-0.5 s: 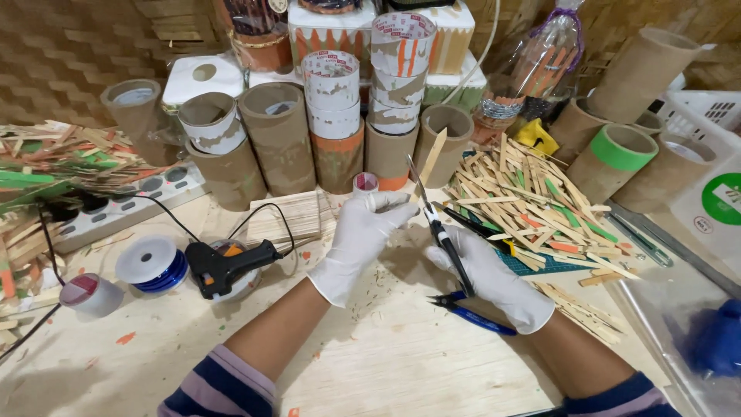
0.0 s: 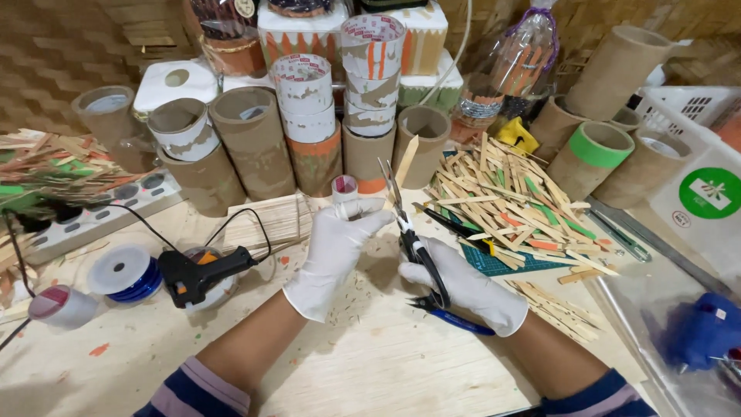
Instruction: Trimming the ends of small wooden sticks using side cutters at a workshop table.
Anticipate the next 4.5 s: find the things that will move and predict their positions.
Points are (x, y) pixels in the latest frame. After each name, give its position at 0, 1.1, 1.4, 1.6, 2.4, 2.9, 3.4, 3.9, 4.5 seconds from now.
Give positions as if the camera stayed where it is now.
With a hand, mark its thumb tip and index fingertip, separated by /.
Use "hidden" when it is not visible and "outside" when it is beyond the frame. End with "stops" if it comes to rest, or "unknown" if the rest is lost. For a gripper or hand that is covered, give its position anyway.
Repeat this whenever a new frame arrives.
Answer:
right hand: (391, 277)/(402, 274) (394, 271)/(412, 272) (400, 266)/(418, 268) (399, 264)/(417, 266) (400, 264)/(423, 267) (399, 275)/(412, 277) (395, 269)/(411, 269) (402, 269)/(419, 270) (399, 265)/(418, 269)

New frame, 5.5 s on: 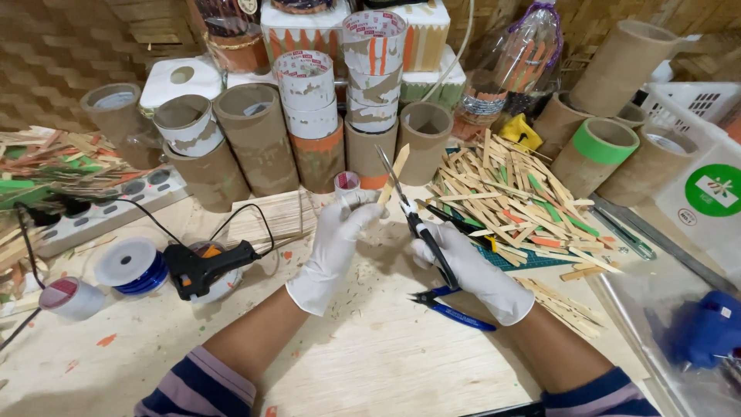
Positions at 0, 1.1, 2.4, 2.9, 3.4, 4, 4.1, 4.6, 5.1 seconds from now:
pointed wooden craft stick: (391, 182) (387, 198) (386, 194) (378, 191) (384, 196) (387, 197) (386, 199) (383, 203) (380, 202)
black-handled scissors: (415, 220) (413, 235) (410, 229) (419, 228) (413, 231) stops
right hand: (408, 243)/(420, 257) (396, 270)/(415, 267) (399, 262)/(423, 258) (408, 258)/(427, 260) (404, 263)/(424, 263) (404, 267)/(423, 266) (406, 265)/(424, 265) (408, 260)/(425, 265) (404, 259)/(422, 264)

